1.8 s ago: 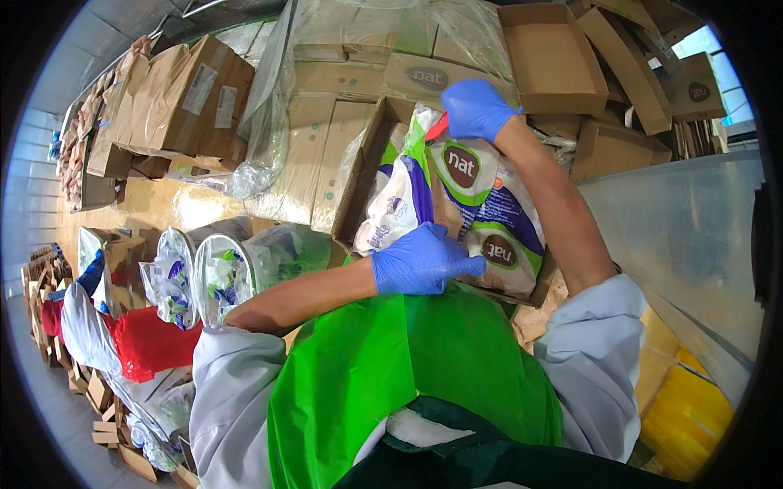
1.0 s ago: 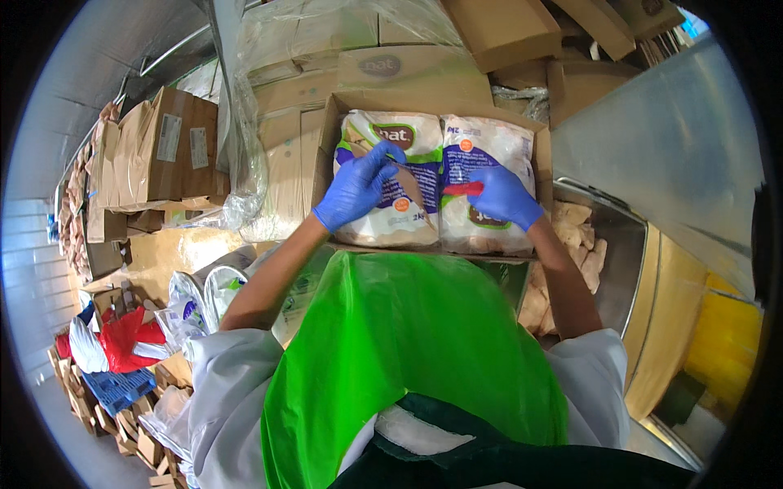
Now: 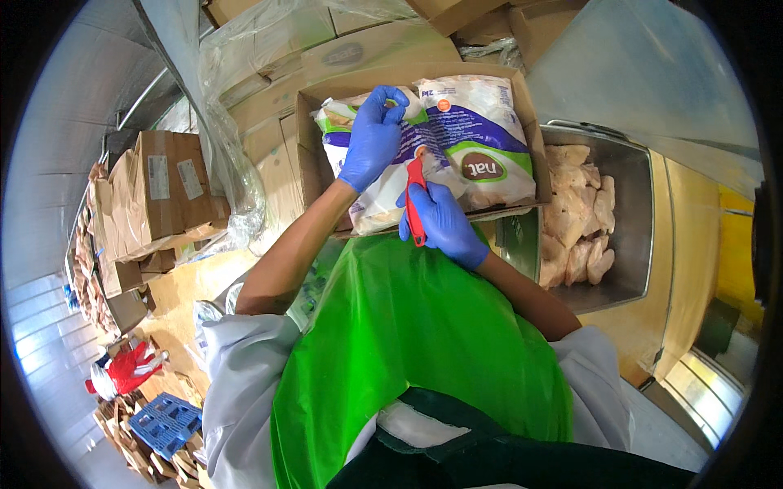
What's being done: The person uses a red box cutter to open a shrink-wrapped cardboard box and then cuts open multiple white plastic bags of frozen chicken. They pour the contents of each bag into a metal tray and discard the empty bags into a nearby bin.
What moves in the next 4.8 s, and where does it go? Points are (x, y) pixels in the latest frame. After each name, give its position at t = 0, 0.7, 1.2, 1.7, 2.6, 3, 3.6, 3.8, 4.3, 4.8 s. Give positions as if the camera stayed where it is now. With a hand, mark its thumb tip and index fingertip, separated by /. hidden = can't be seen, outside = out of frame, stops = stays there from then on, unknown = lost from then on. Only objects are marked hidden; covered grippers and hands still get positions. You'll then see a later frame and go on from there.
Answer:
red box cutter: (416, 199) (431, 210) (523, 269) (430, 162) (426, 174) (515, 158) (704, 287) (671, 321) (717, 316) (597, 146)
white plastic chicken bag: (385, 165) (439, 163) (395, 128) (357, 139) (365, 166) (429, 189) (643, 252) (651, 262) (707, 280) (547, 214)
left hand: (403, 109)/(406, 105) (430, 63)/(437, 65) (247, 39)/(257, 39) (242, 56)/(249, 48) (360, 105)/(346, 93) (417, 72)/(413, 99) (663, 130)/(653, 143) (640, 177)/(631, 186) (686, 249)/(691, 227) (527, 231)/(528, 208)
right hand: (413, 185)/(403, 204) (425, 231)/(432, 244) (530, 284)/(536, 279) (411, 192)/(419, 172) (410, 180)/(415, 173) (488, 163)/(498, 141) (683, 290)/(679, 294) (669, 306)/(666, 309) (711, 303)/(710, 299) (593, 150)/(574, 141)

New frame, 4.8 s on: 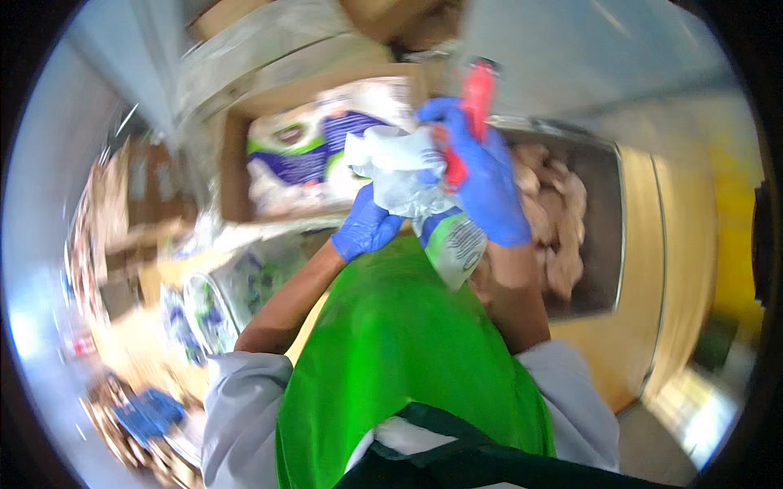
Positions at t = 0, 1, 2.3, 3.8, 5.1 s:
red box cutter: (472, 112) (293, 168) (355, 96) (300, 111) (363, 200)
white plastic chicken bag: (414, 189) (253, 268) (214, 299) hidden hidden
white plastic chicken bag: (288, 161) (288, 161) (288, 161) (288, 161) (301, 143)
left hand: (409, 213)/(413, 190) (267, 283)/(268, 281) (281, 341)/(269, 343) (296, 167)/(283, 144) (320, 177)/(330, 152)
right hand: (460, 116)/(445, 112) (284, 188)/(294, 161) (354, 101)/(363, 102) (304, 116)/(312, 118) (365, 201)/(383, 207)

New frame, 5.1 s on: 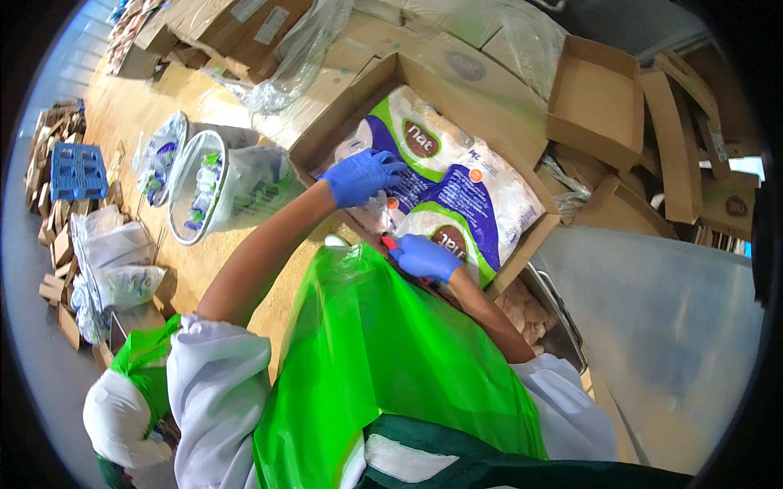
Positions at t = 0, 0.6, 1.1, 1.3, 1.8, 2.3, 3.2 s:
red box cutter: (394, 247) (453, 239) (400, 192) (403, 213) (398, 219) (487, 226) (507, 197)
white plastic chicken bag: (391, 156) (390, 162) (395, 159) (390, 162) (384, 154) (389, 187) (435, 214)
left hand: (377, 189)/(405, 178) (404, 180)/(419, 165) (388, 167)/(386, 164) (388, 172)/(391, 171) (393, 159)/(398, 164) (411, 173)/(415, 172) (420, 211)/(416, 204)
right hand: (395, 252)/(403, 265) (442, 226)/(448, 239) (396, 202)/(400, 203) (404, 224)/(413, 222) (398, 239)/(406, 238) (485, 224)/(482, 213) (493, 198)/(506, 206)

